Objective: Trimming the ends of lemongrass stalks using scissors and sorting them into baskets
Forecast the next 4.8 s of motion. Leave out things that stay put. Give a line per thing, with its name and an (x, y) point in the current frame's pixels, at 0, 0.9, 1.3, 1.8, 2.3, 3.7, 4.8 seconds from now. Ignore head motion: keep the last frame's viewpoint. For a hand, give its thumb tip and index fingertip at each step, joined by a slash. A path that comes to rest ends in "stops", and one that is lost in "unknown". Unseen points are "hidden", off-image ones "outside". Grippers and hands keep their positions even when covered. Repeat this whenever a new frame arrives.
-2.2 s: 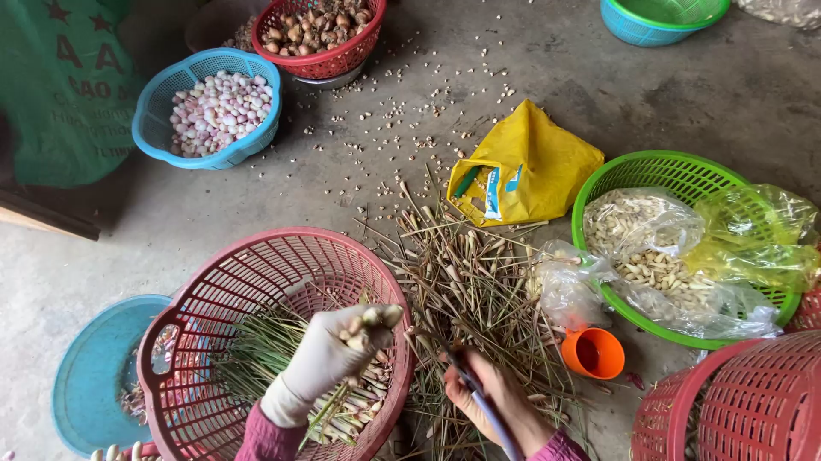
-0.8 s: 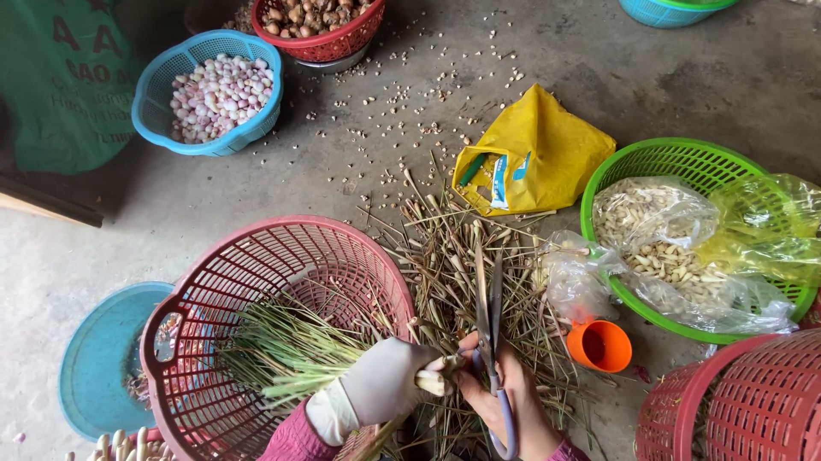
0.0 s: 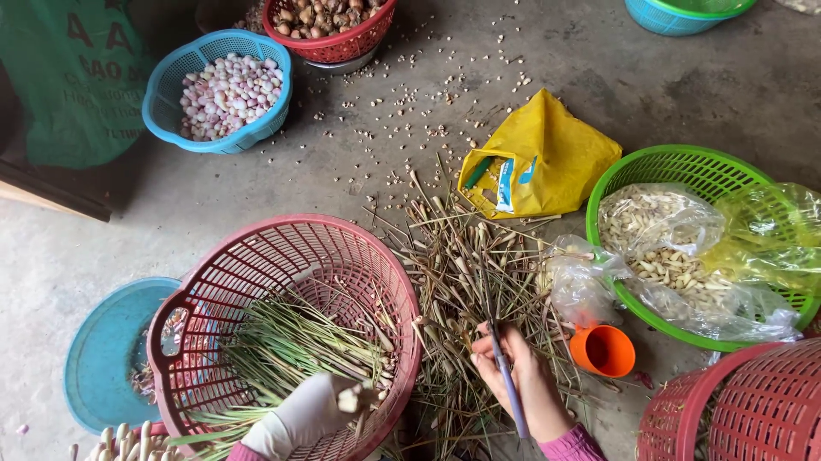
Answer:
purple-handled scissors: (498, 352) (466, 381) (478, 372) (516, 384) (516, 348) (494, 360) (472, 374)
bunch of lemongrass stalks: (308, 412) (364, 364) (377, 376) (426, 420) outside hidden hidden
left hand: (364, 407)/(363, 407) (391, 370)/(421, 341) (408, 390)/(429, 348) (461, 443)/(460, 397) outside (363, 349)/(382, 346) (400, 339)/(405, 335)
right hand: (475, 358)/(481, 332) (446, 399)/(445, 370) (450, 385)/(459, 375) (464, 401)/(478, 372) (492, 362)/(492, 336) (477, 378)/(482, 352) (454, 388)/(468, 387)

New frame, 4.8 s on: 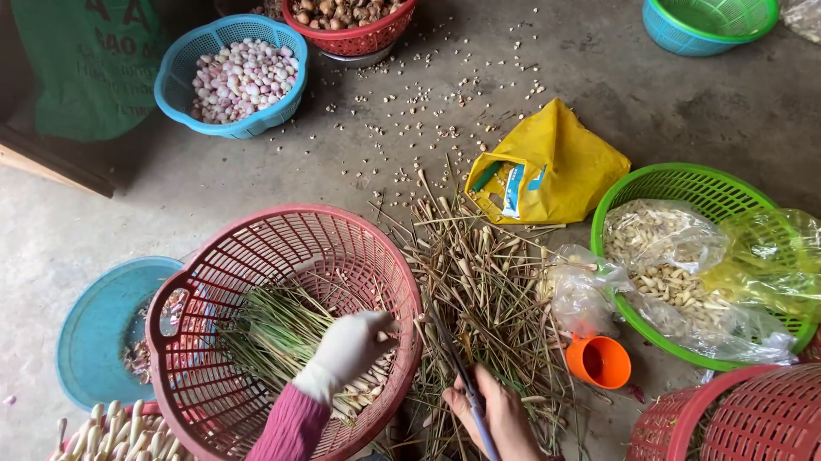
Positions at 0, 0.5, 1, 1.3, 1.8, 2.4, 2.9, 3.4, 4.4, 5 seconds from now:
bunch of lemongrass stalks: (366, 341) (351, 337) (353, 352) (346, 338) (369, 366) (264, 315) (288, 334) (273, 347) (368, 373) (342, 354)
left hand: (394, 341)/(400, 337) (378, 325)/(379, 334) (370, 339)/(378, 344) (378, 337)/(378, 337) (415, 353)/(419, 348) (330, 298)/(328, 297) (333, 302)/(327, 314) (325, 329)/(313, 345) (398, 364)/(404, 370) (374, 350)/(378, 347)

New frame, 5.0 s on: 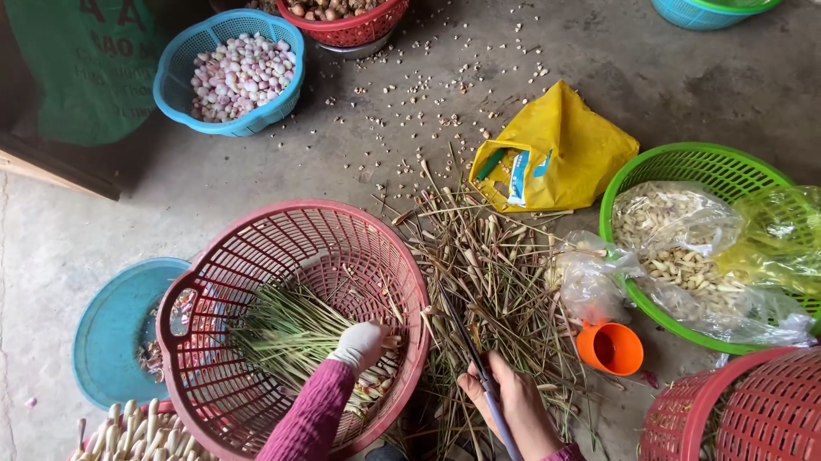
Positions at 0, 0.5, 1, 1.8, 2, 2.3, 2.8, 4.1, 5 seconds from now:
purple-handled scissors: (482, 373) (477, 375) (479, 376) (479, 372) (479, 378) (465, 377) (469, 379) (486, 355) (459, 391)
bunch of lemongrass stalks: (353, 346) (357, 316) (351, 331) (326, 336) (346, 313) (372, 337) (344, 349) (335, 337) (374, 354)
left hand: (384, 341)/(388, 338) (391, 309)/(404, 293) (418, 331)/(403, 346) (377, 320)/(382, 324) (379, 305)/(374, 316) (419, 338)/(409, 341) (431, 347)/(407, 342) (392, 335)/(381, 339) (414, 352)/(417, 343)
right hand: (460, 378)/(473, 374) (458, 381)/(461, 365) (457, 382)/(469, 379) (460, 379)/(474, 377) (459, 380)/(465, 367) (448, 391)/(460, 377) (452, 386)/(471, 387) (467, 373)/(477, 371) (450, 397)/(444, 384)

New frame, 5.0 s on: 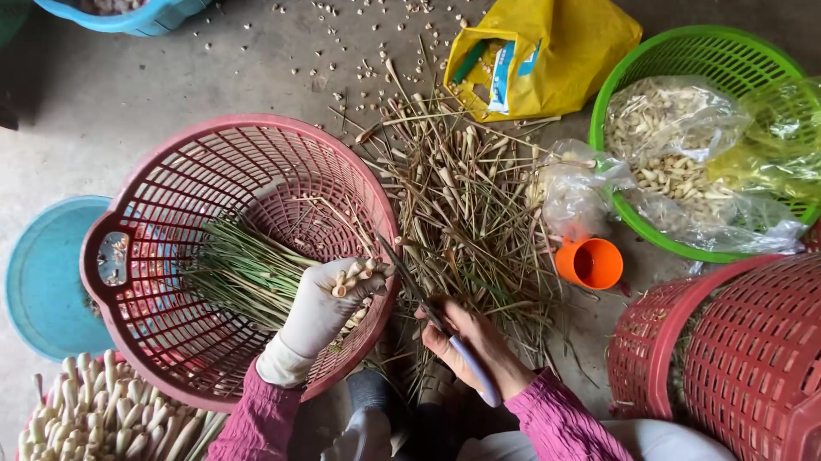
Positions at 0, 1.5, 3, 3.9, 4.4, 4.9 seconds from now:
purple-handled scissors: (436, 320) (443, 316) (447, 310) (435, 319) (458, 297) (452, 299)
bunch of lemongrass stalks: (340, 289) (298, 297) (268, 292) (325, 302) (187, 255) (246, 272)
left hand: (385, 285)/(388, 275) (332, 282)/(334, 289) (335, 281)/(336, 285) (382, 289)/(387, 280) (294, 247)/(281, 243) (318, 236)/(310, 241)
right hand: (426, 329)/(420, 314) (423, 326)/(431, 308) (424, 317)/(442, 315) (415, 333)/(434, 317) (439, 305)/(450, 302) (432, 311)/(446, 308)

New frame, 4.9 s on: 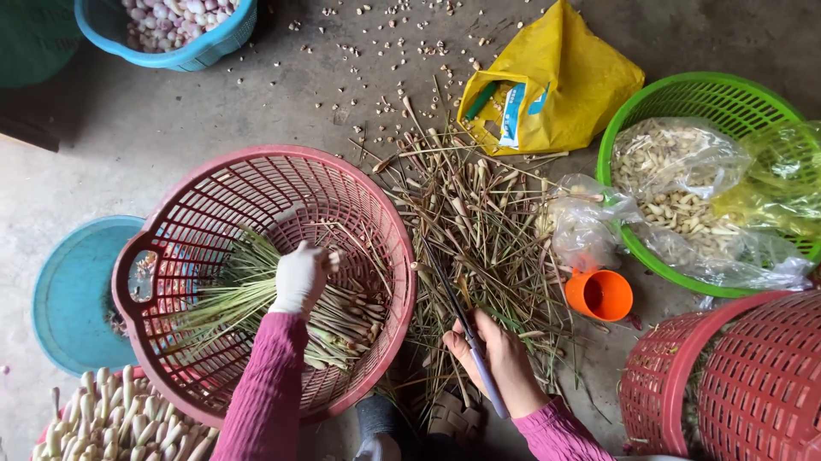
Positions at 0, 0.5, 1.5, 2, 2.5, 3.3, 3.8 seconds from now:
purple-handled scissors: (464, 325) (446, 339) (458, 335) (452, 341) (444, 341) (454, 349) (550, 352)
bunch of lemongrass stalks: (263, 293) (348, 322) (280, 320) (332, 303) (346, 318) (347, 329) (443, 431)
left hand: (334, 260)/(325, 265) (393, 312)/(400, 308) (352, 317)/(351, 321) (369, 294)/(372, 282) (395, 318)/(393, 310) (387, 321)/(393, 301) (470, 347)/(464, 301)
right hand: (445, 337)/(459, 334) (431, 358)/(436, 332) (437, 342)/(453, 340) (433, 351)/(438, 335) (423, 363)/(437, 343) (432, 348)/(448, 345) (480, 375)/(499, 354)

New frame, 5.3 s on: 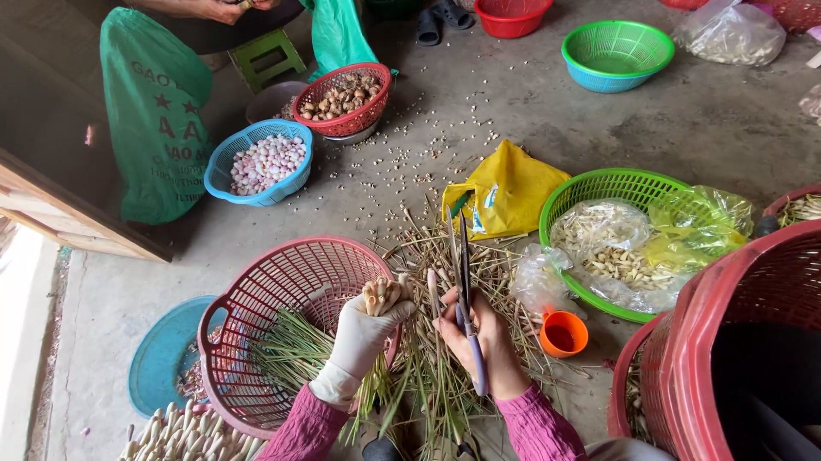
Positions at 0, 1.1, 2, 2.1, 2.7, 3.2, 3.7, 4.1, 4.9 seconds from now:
purple-handled scissors: (466, 307) (515, 286) (506, 294) (503, 292) (455, 328) (443, 355) (429, 359) (441, 358) (425, 360)
bunch of lemongrass stalks: (382, 327) (142, 434) outside outside hidden hidden hidden hidden hidden
small bunch of lemongrass stalks: hidden hidden hidden hidden hidden (341, 364) (340, 345) (326, 360) (346, 341)
left hand: (414, 310)/(404, 293) (189, 403)/(199, 355) outside outside (323, 375)/(338, 381) (368, 335)/(376, 333) (386, 327)/(397, 328) (382, 362)/(383, 357) (377, 327)/(386, 324)
right hand: (440, 322)/(446, 305) (479, 311)/(490, 291) (483, 314)/(490, 300) (479, 317)/(486, 303) (438, 337)/(439, 328) (432, 369)/(436, 362) (414, 372)/(431, 359) (425, 365)/(438, 369) (410, 370)/(420, 356)

